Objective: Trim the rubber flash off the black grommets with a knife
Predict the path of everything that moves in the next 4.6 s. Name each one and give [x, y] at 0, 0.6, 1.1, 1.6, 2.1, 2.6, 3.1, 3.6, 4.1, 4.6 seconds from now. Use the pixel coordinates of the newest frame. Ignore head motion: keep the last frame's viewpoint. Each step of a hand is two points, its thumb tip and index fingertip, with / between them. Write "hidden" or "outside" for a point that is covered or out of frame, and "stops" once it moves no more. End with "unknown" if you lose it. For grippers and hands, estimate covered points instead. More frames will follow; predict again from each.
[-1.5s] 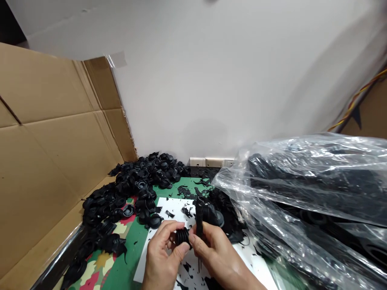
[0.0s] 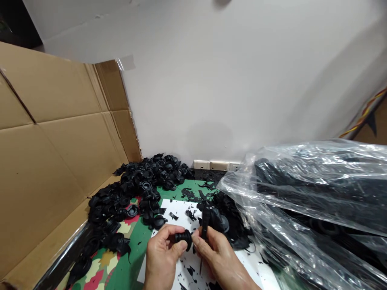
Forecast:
black-handled trimming knife: [204, 228] [218, 230] [220, 231] [220, 264] [204, 231] [205, 233] [204, 233] [206, 231] [215, 226] [226, 227]
left hand: [185, 243]/[184, 232] [184, 242]/[183, 235] [185, 241]/[184, 234] [188, 242]/[186, 236] [189, 242]/[185, 233] [188, 237]/[188, 227] [189, 242]/[186, 233] [187, 241]/[190, 238] [182, 240]/[184, 234] [181, 239]/[183, 234]
right hand: [192, 230]/[193, 239] [200, 232]/[198, 229] [200, 235]/[199, 233] [202, 237]/[195, 244] [191, 235]/[194, 245] [190, 231]/[192, 243] [191, 234]/[196, 246] [192, 234]/[196, 247] [202, 223]/[202, 236] [212, 220]/[205, 231]

